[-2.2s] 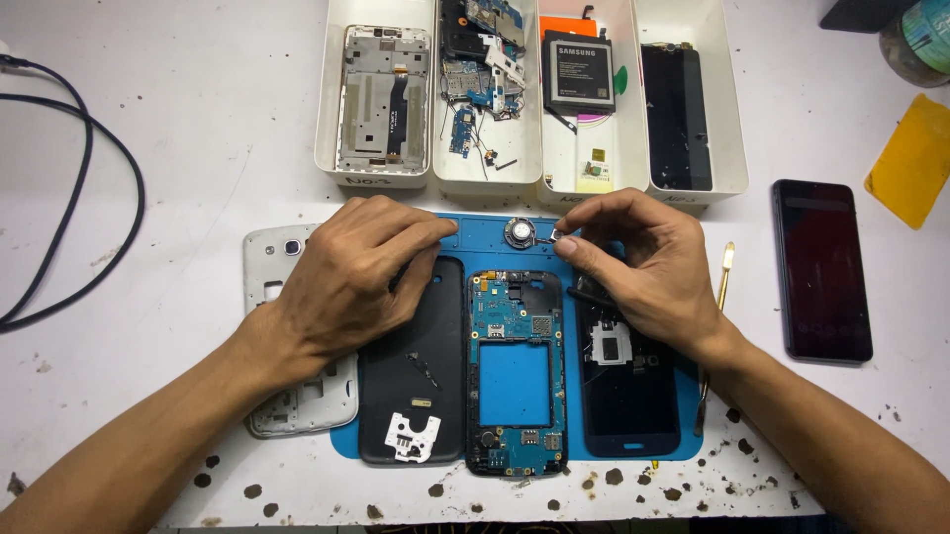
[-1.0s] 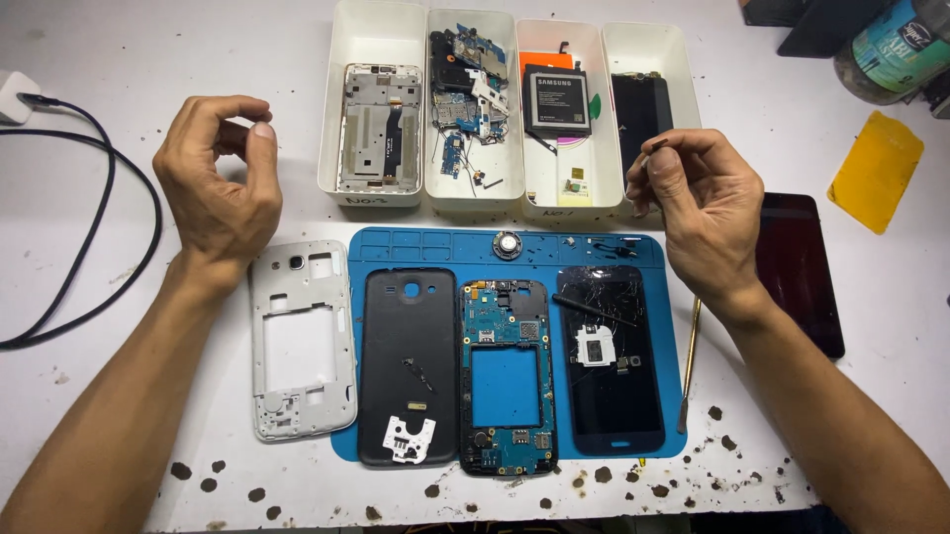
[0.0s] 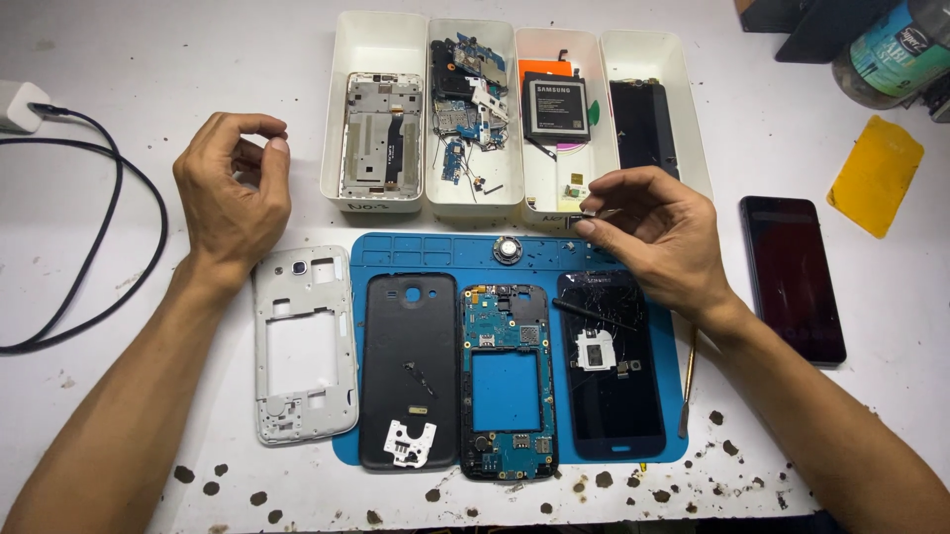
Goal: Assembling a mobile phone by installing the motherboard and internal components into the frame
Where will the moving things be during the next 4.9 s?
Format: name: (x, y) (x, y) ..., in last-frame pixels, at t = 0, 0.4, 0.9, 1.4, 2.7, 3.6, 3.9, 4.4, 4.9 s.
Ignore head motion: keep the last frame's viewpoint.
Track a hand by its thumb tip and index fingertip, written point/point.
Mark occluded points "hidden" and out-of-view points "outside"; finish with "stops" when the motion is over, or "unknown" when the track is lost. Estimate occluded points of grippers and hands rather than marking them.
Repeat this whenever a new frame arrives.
small black flex cable piece: (582, 217) (573, 214) (480, 142) (503, 117) hidden hidden hidden hidden hidden
small camera module: (629, 366) (629, 366) (629, 366) (629, 366) (629, 366) (629, 366) (629, 366) (629, 366) (648, 361)
left hand: (275, 142)/(283, 134) (275, 140)/(286, 134) (280, 143)/(290, 137) (285, 146)/(293, 138) (290, 148)/(297, 139) (290, 149)/(298, 139) (298, 151)/(305, 138) (299, 307)/(296, 255) (297, 302)/(285, 260)
right hand: (583, 233)/(592, 185) (576, 218)/(583, 187) (496, 141)/(480, 130) (510, 119)/(504, 103) (488, 190)/(479, 177) (632, 294)/(631, 272) (640, 294)/(643, 277) (657, 361)/(649, 352) (657, 372)/(666, 368)

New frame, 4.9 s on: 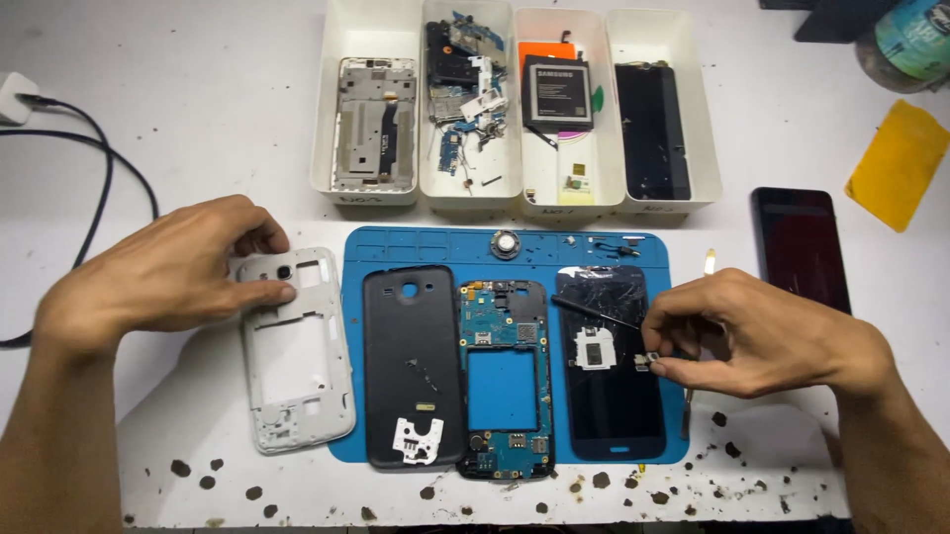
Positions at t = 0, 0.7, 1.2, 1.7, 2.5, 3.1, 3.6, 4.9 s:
white phone midframe: (295, 350) (297, 355) (296, 359) (299, 354) (228, 352) (246, 357) (263, 340) (302, 358)
black phone back cover: (411, 366) (420, 362) (418, 363) (418, 363) (392, 357) stops
small camera module: (647, 360) (635, 354) (636, 361) (634, 369) (631, 384) (631, 384) (631, 384) (623, 366)
left hand: (288, 297)/(276, 254) (259, 281)/(278, 271) (248, 290)/(322, 265) (259, 332)/(351, 273) (244, 324)/(266, 246) (286, 343)/(287, 228) (271, 315)/(314, 209) (298, 337)/(364, 293)
right hand: (656, 372)/(666, 368) (643, 367)/(649, 358) (642, 371)/(650, 365) (547, 427)/(526, 395) (430, 467)/(422, 433) (426, 451)/(413, 443) (647, 341)/(629, 311) (631, 382)/(627, 366)

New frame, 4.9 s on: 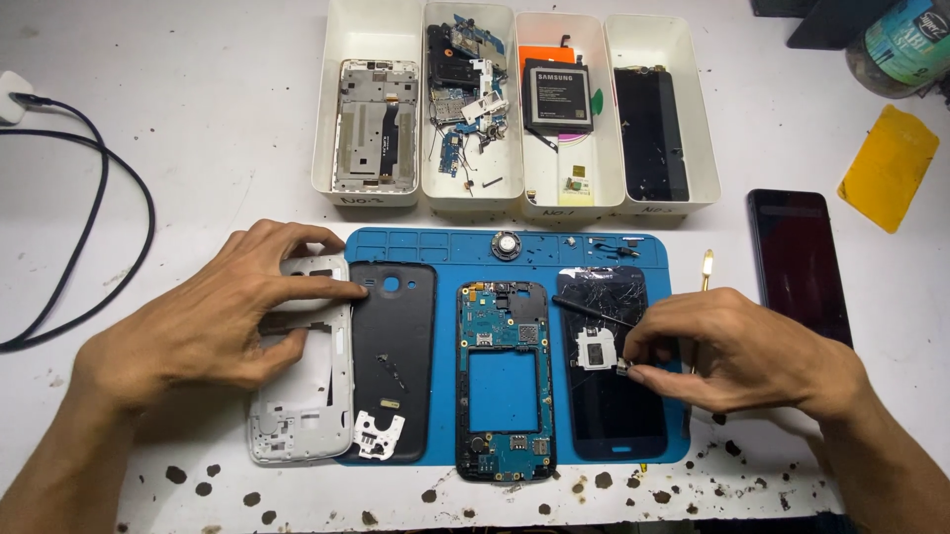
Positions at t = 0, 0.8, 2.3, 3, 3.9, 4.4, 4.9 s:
small camera module: (625, 366) (593, 333) (605, 328) (601, 325) (599, 332) (596, 326) (530, 350)
left hand: (298, 340)/(365, 295) (251, 206)/(269, 175) (256, 211)/(262, 160) (257, 209)/(262, 158) (256, 211)/(260, 158) (258, 211)/(255, 153) (527, 382)/(534, 330)
right hand: (633, 382)/(629, 366) (591, 344)/(587, 323) (603, 333)/(599, 323) (602, 339)/(597, 316) (596, 345)/(592, 324) (600, 339)/(596, 321) (540, 362)/(527, 346)

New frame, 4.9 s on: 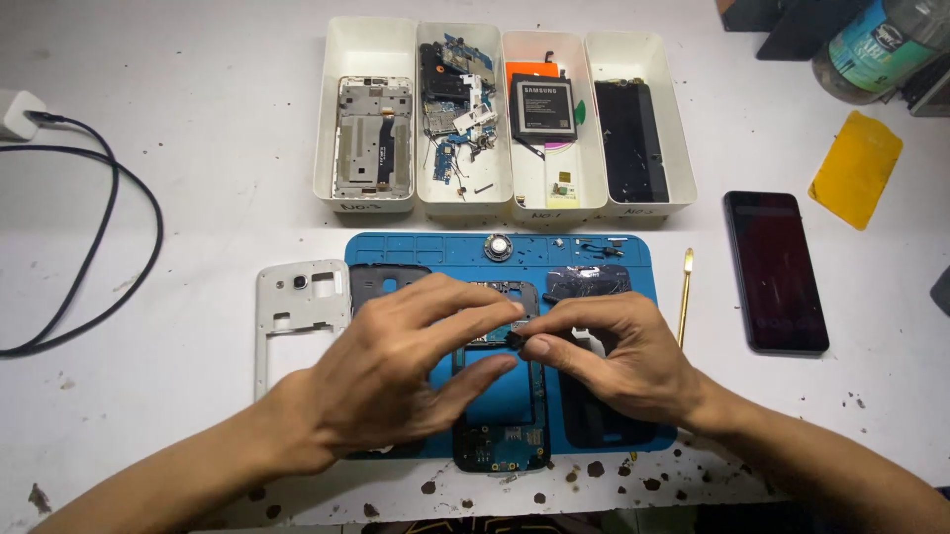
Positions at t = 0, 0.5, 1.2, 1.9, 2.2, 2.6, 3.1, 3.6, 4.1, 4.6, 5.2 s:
small camera module: (518, 337) (505, 359) (507, 349) (530, 318) (522, 298) (473, 302) (476, 316) (481, 315) (493, 300) stops
left hand: (515, 363)/(520, 315) (501, 359)/(485, 320) (493, 351)/(482, 309) (449, 296)/(442, 262) (428, 263)/(434, 238) (471, 316)/(473, 298) (470, 319)/(461, 291) (475, 316)/(464, 288) (431, 272)/(438, 262) (430, 273)/(437, 265) (443, 290)/(453, 273)
right hand: (528, 349)/(516, 334) (514, 370)/(503, 363) (517, 361)/(510, 355) (540, 330)/(528, 312) (530, 306)/(522, 293) (476, 313)/(483, 304) (486, 331)/(478, 311) (486, 335)/(485, 320) (503, 318)/(499, 304) (499, 317)/(491, 299) (510, 320)/(491, 296)

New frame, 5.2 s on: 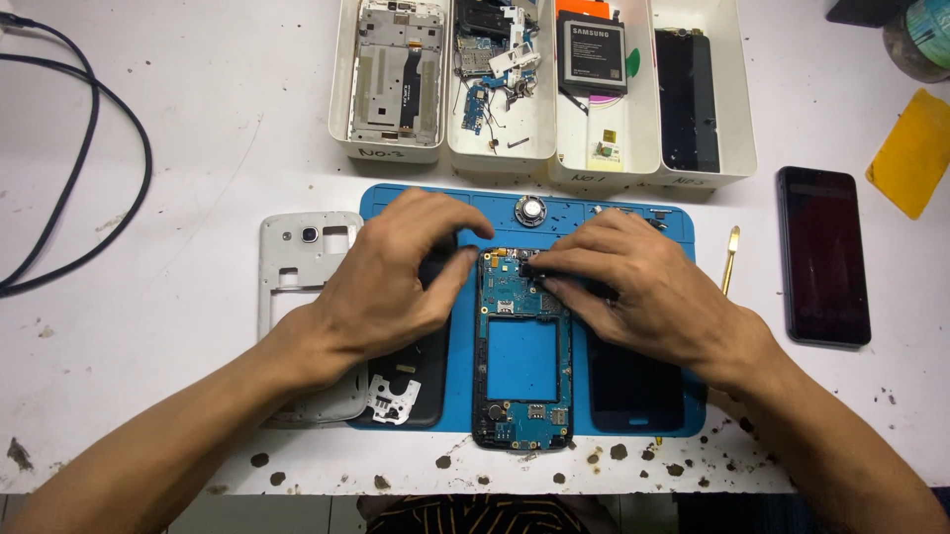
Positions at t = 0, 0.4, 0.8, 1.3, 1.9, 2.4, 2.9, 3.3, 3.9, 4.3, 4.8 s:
left hand: (475, 254)/(489, 235) (485, 289)/(514, 264) (489, 294)/(524, 264) (486, 295)/(526, 261) (478, 292)/(524, 263) (477, 283)/(517, 264) (473, 278)/(516, 262) (479, 288)/(515, 260) (468, 280)/(524, 258) (469, 288)/(524, 262) (471, 290)/(521, 260)
right hand: (545, 291)/(526, 264) (546, 287)/(534, 263) (555, 279)/(540, 261) (551, 280)/(535, 253) (554, 277)/(533, 257) (544, 288)/(535, 263) (544, 279)/(538, 263) (551, 269)/(549, 260) (543, 286)/(537, 265) (544, 285)/(538, 260) (545, 273)/(540, 265)

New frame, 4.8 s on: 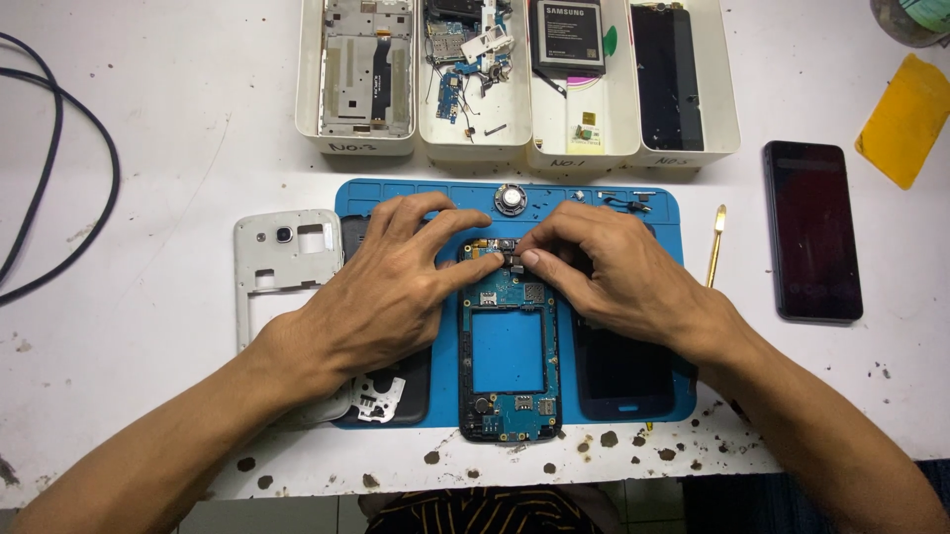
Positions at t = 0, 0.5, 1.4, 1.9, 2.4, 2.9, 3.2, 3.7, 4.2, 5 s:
small camera module: (515, 261) (502, 259) (489, 258) (486, 257) (497, 256) stops
left hand: (452, 283)/(500, 250) (454, 263)/(477, 239) (449, 266)/(486, 246) (451, 270)/(484, 249) (451, 269)/(494, 243) (459, 272)/(488, 256) stops
right hand: (525, 261)/(520, 254) (502, 268)/(497, 253) (498, 263)/(502, 251) (495, 266)/(493, 251) (506, 269)/(496, 257) (506, 271)/(493, 244) (509, 266)/(499, 247) (506, 269)/(503, 252) (507, 264)/(508, 257) (507, 265)/(509, 257)

